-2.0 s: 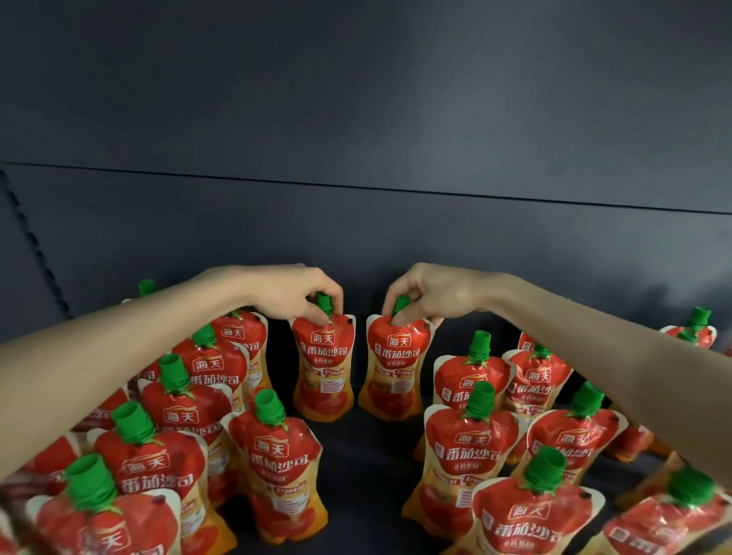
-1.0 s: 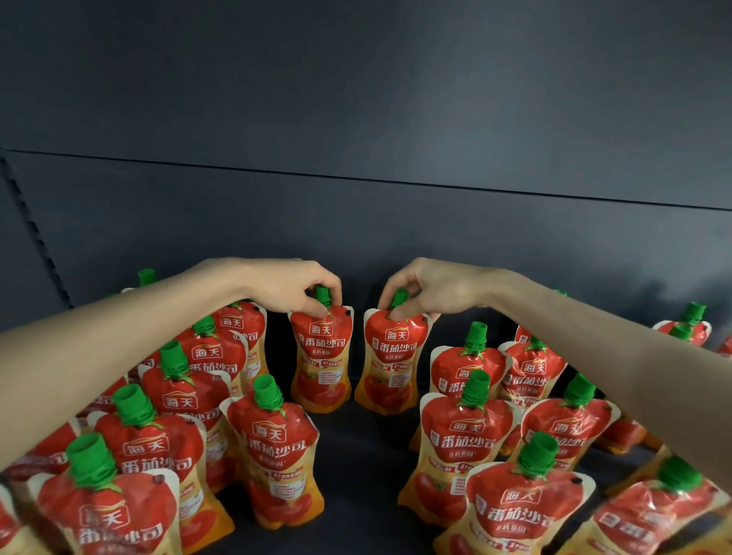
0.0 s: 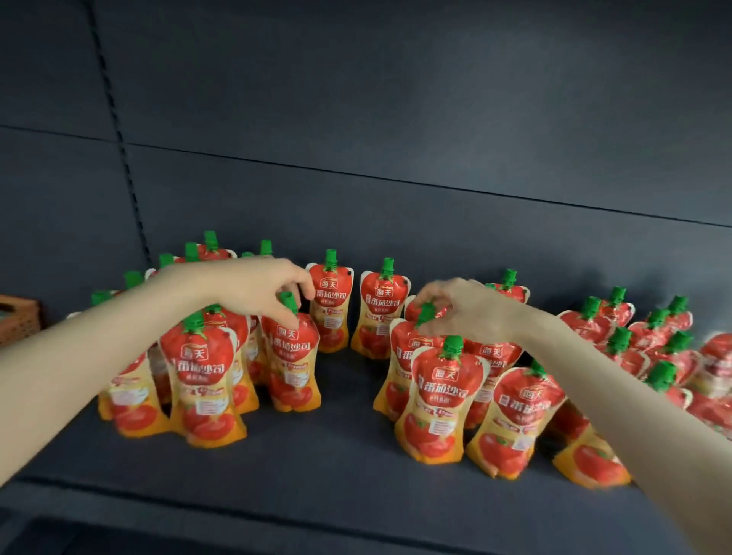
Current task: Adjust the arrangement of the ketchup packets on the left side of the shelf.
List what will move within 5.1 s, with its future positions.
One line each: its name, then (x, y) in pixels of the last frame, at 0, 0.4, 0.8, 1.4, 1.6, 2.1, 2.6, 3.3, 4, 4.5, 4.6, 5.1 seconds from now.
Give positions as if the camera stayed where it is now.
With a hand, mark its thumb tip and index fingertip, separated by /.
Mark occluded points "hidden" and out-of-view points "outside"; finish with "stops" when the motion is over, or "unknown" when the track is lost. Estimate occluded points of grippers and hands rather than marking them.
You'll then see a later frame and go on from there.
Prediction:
red ketchup pouch with green cap: (292, 357) (295, 353) (309, 337) (313, 326) (313, 323) (315, 324) (312, 324) (314, 318) (311, 316) (314, 303) stops
red ketchup pouch with green cap: (408, 360) (387, 361) (368, 347) (367, 333) (368, 331) (369, 331) (367, 331) (368, 326) (364, 325) (373, 308) stops
left hand: (305, 327)/(318, 301) (308, 309)/(315, 301) (321, 294)/(327, 289) (319, 297)/(323, 283) (319, 296)/(324, 283) (321, 297)/(329, 285) (319, 296)/(326, 285) (322, 293)/(331, 283) (323, 292)/(332, 281) (327, 276)/(329, 263) (338, 271)/(340, 261) (472, 360)/(460, 325)
right hand: (414, 329)/(408, 306) (384, 315)/(377, 307) (364, 307)/(361, 296) (364, 297)/(363, 287) (366, 297)/(363, 285) (370, 297)/(366, 287) (371, 296)/(366, 285) (373, 295)/(367, 284) (371, 296)/(367, 284) (378, 278)/(379, 263) (391, 275)/(392, 264) (526, 356)/(525, 334)

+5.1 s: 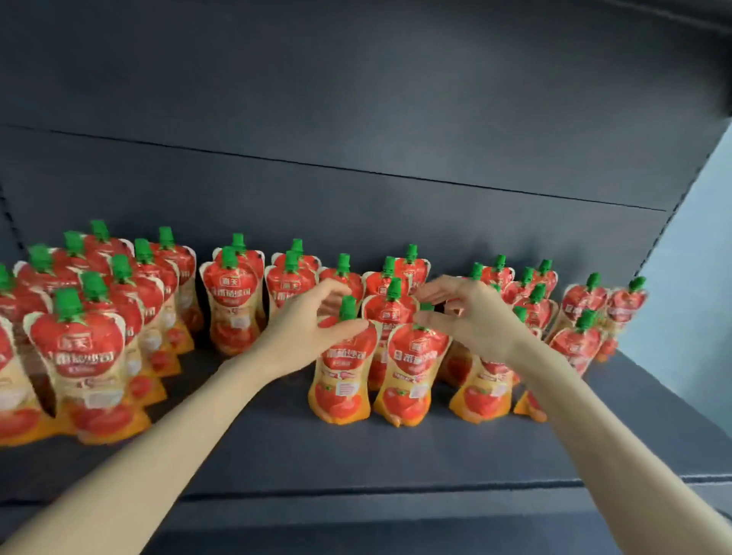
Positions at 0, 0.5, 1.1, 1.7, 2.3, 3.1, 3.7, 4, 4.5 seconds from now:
red ketchup pouch with green cap: (344, 366) (292, 389) (229, 365) (229, 336) (226, 329) stops
red ketchup pouch with green cap: (412, 368) (385, 380) (292, 362) (292, 335) (290, 328) stops
left hand: (368, 323)/(358, 294) (300, 344)/(296, 323) (242, 393)/(207, 353) (229, 368)/(205, 341) (235, 365)/(191, 337) (228, 363)/(198, 340) stops
right hand: (412, 314)/(413, 296) (379, 330)/(373, 303) (277, 375)/(306, 339) (281, 369)/(302, 349) (276, 368)/(306, 344) (280, 366)/(309, 343) (283, 366)/(307, 345) (283, 367)/(308, 345) (283, 368)/(301, 345)

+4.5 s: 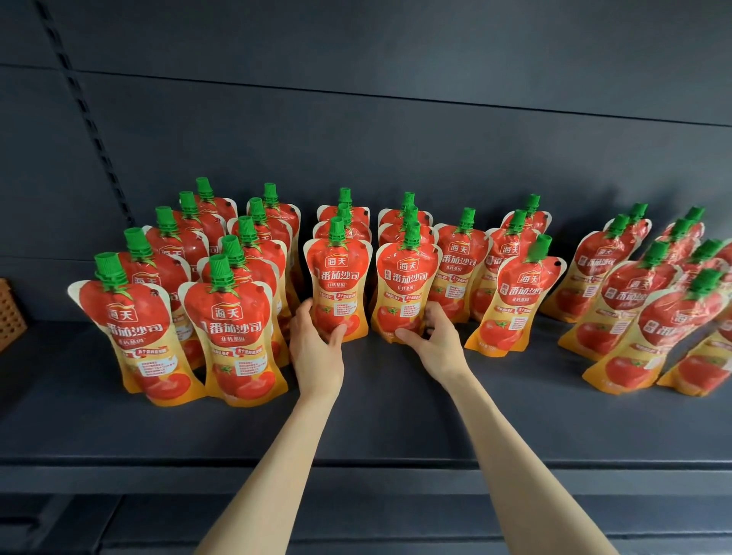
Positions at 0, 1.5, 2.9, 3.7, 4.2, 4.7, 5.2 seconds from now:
red ketchup pouch with green cap: (337, 284) (337, 255) stops
red ketchup pouch with green cap: (404, 285) (406, 259) stops
red ketchup pouch with green cap: (459, 266) (459, 266) (506, 317) (349, 317) (347, 312) (343, 311) (339, 308)
red ketchup pouch with green cap: (518, 299) (516, 302) (552, 319) (421, 321) (421, 316) (422, 314) (414, 312)
left hand: (345, 322)/(314, 299) (498, 268)/(491, 256) (533, 304)/(505, 269) (362, 333)/(346, 316) (350, 354)/(327, 329) (354, 350)/(309, 315) (343, 346)/(307, 316)
right hand: (398, 327)/(412, 303) (512, 311)/(518, 291) (552, 333)/(547, 318) (413, 337)/(420, 324) (403, 353)/(425, 331) (401, 354)/(427, 330) (396, 356)/(423, 326)

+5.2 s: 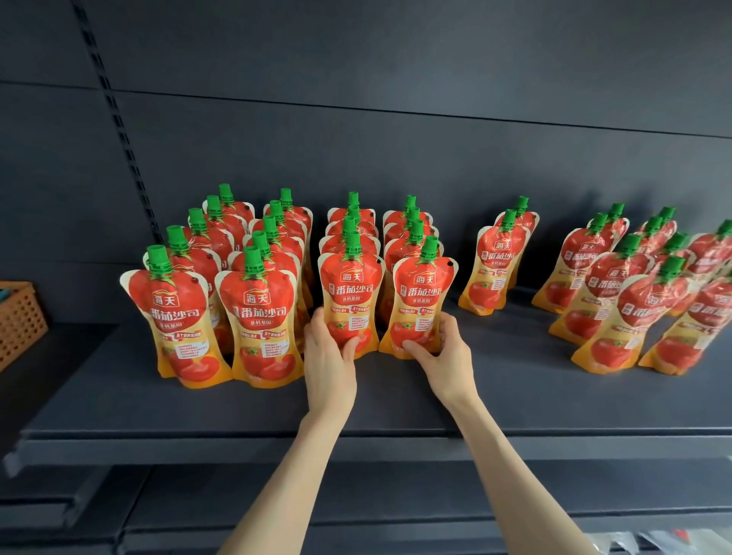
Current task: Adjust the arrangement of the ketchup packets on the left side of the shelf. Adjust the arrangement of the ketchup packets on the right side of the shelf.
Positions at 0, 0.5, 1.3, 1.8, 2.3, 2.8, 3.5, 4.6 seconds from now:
red ketchup pouch with green cap: (351, 299) (351, 296) (350, 295) (347, 295) (347, 295) (347, 272) stops
red ketchup pouch with green cap: (419, 301) (417, 299) (416, 299) (414, 298) (414, 298) (415, 277) stops
red ketchup pouch with green cap: (635, 318) (635, 318) (635, 318) (635, 318) (635, 318) (635, 318) (635, 318) (716, 369)
red ketchup pouch with green cap: (695, 323) (695, 323) (695, 323) (695, 323) (695, 323) (695, 323) (695, 323) outside
left hand: (356, 332)/(323, 305) (366, 325)/(322, 302) (363, 319)/(325, 296) (357, 319)/(324, 294) (358, 319)/(323, 293) (367, 340)/(340, 310) (726, 432)/(725, 416) outside/(708, 362)
right hand: (403, 340)/(427, 314) (402, 337)/(424, 314) (403, 336)/(422, 319) (402, 335)/(421, 317) (402, 335)/(422, 316) (434, 340)/(443, 325) outside outside/(718, 361)

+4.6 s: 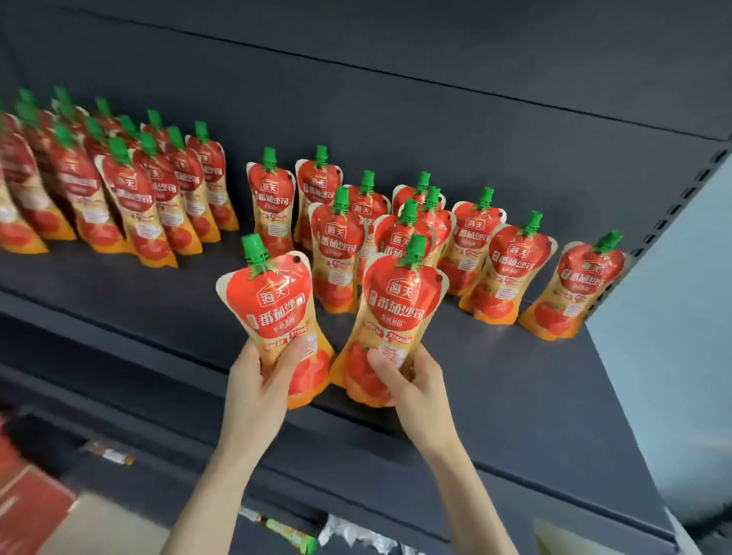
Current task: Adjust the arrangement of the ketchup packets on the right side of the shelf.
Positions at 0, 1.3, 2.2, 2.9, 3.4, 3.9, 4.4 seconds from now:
red ketchup pouch with green cap: (278, 326) outside (51, 214) (54, 214) (57, 213) stops
red ketchup pouch with green cap: (391, 326) (17, 253) (101, 226) (116, 229) stops
left hand: (306, 341)/(302, 325) outside (37, 247)/(36, 214) (37, 253)/(25, 217) stops
right hand: (372, 351)/(372, 345) (8, 261)/(27, 258) (81, 256)/(111, 244) (93, 263)/(125, 246) (88, 259)/(122, 244) stops

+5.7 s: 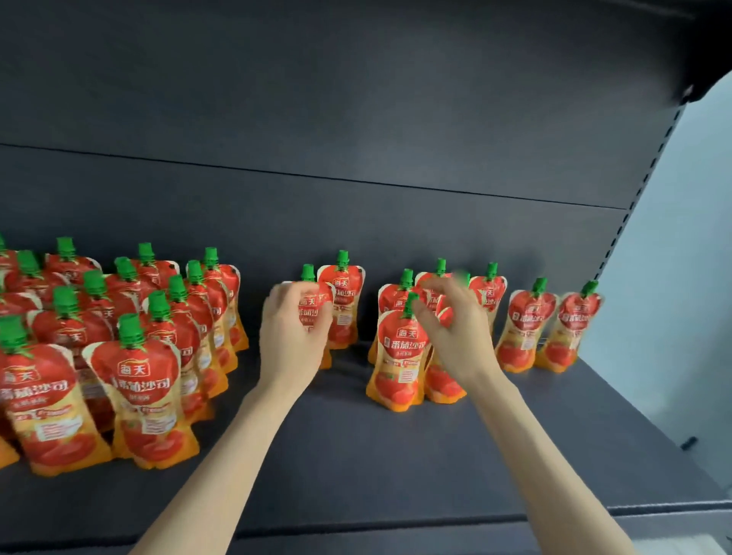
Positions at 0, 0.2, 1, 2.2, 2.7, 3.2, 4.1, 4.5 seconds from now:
red ketchup pouch with green cap: (311, 311) (315, 325) (286, 314) (283, 312) (282, 309) (281, 309) (279, 306) (272, 291)
red ketchup pouch with green cap: (400, 357) (401, 353) (336, 320) (340, 315) (337, 313) stops
left hand: (327, 301)/(316, 286) (324, 269)/(296, 251) (291, 279)/(259, 262) (285, 325)/(261, 309) (282, 331)/(259, 314) (282, 331)/(259, 314) (279, 331)/(256, 317) (341, 241)/(334, 231)
right hand: (415, 300)/(416, 284) (399, 294)/(403, 280) (328, 287)/(349, 266) (326, 333)/(349, 316) (329, 335)/(349, 316) (329, 335)/(350, 315) (331, 332)/(356, 310) (392, 267)/(407, 249)

